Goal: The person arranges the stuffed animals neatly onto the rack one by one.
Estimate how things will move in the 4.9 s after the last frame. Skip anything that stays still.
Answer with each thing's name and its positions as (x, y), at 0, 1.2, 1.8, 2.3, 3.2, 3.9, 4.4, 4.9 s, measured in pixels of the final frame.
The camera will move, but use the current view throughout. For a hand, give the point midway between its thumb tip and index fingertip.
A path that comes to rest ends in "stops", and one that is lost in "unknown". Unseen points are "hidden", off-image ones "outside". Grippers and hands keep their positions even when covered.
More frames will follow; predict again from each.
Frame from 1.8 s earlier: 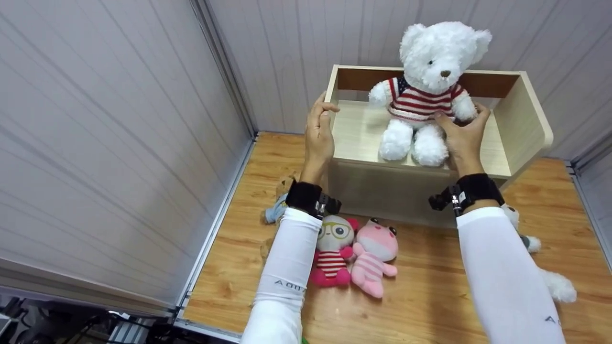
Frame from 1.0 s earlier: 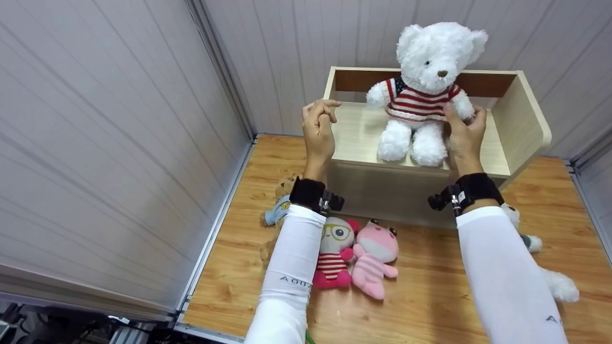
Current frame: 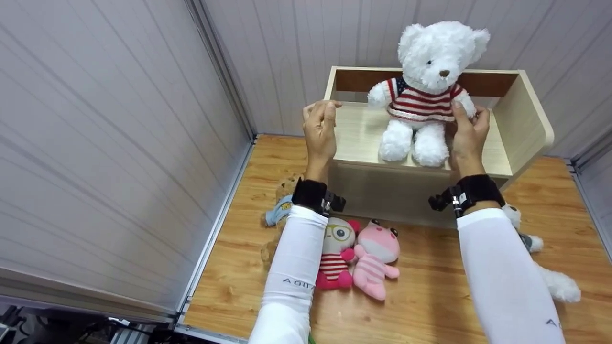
right hand: (458, 103) (466, 113) (446, 143) (450, 160) (412, 201) (391, 251) (389, 258) (388, 263)

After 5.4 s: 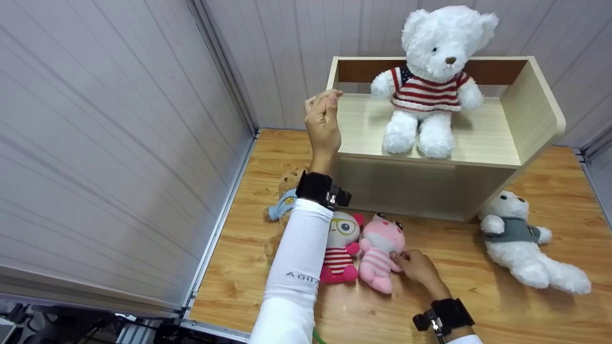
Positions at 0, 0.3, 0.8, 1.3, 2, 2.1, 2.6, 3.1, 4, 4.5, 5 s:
pink frog plush: (381, 250) (381, 250) (380, 250) (380, 250) (384, 253) (384, 253) (386, 256) (387, 256) stops

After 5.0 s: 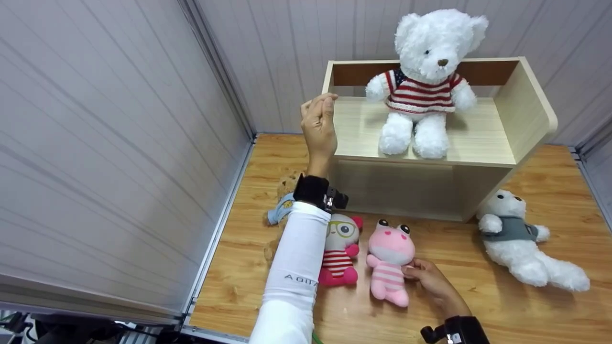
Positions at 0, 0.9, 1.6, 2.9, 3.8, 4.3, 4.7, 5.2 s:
pink frog plush: (390, 260) (406, 257) (430, 234) (519, 143) (513, 111) (511, 110) stops
right hand: (398, 267) (415, 264) (438, 239) (519, 173) (533, 126) (523, 123) (517, 125) (513, 123)

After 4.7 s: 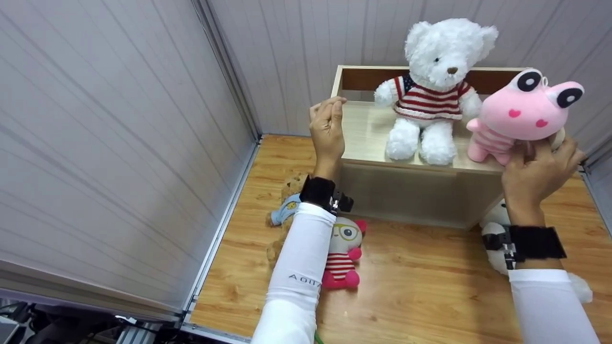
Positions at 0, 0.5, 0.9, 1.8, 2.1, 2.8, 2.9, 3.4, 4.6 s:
pink frog plush: (516, 120) (515, 118) (515, 117) (513, 116) (507, 111) stops
white teddy bear in gray shirt: (499, 239) (499, 239) (499, 239) (499, 239) (499, 239) (499, 239) (499, 239) (499, 239) (518, 256)
right hand: (524, 135) (520, 133) (519, 134) (513, 143) (505, 152) (506, 159) (505, 161) (499, 176) (458, 247)

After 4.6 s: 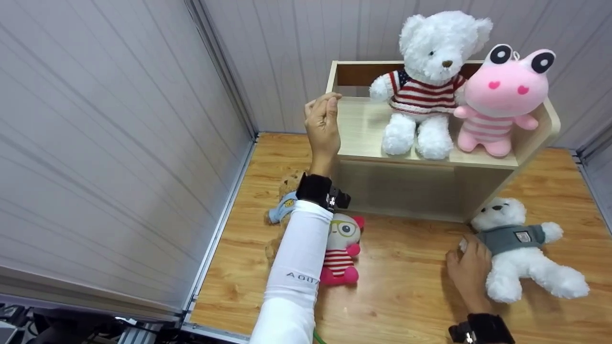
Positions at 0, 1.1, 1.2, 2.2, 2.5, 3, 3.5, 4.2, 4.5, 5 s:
white teddy bear in gray shirt: (514, 247) (537, 252) (537, 252) (524, 251) (522, 253) (524, 256) (522, 259) (519, 262) (518, 263) (514, 271)
right hand: (456, 241) (468, 219) (490, 203) (526, 240) (523, 243) (519, 249) (516, 253) (519, 258) (520, 259) (510, 267)

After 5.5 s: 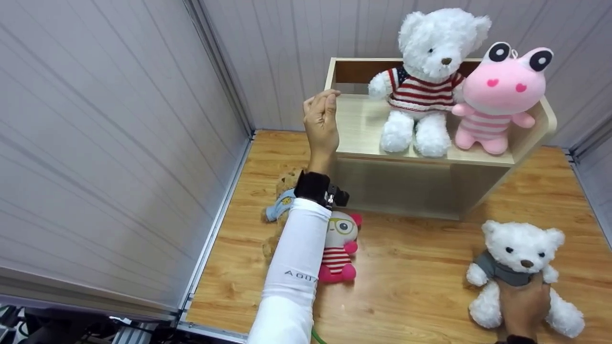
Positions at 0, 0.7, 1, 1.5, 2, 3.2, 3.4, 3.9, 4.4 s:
white teddy bear in gray shirt: (514, 275) (494, 273) (486, 265) (465, 252) (451, 241) (442, 207) (442, 204) (435, 186) (436, 180)
right hand: (510, 270) (489, 275) (482, 265) (463, 251) (450, 240) (440, 207) (438, 201) (435, 180) (440, 173)

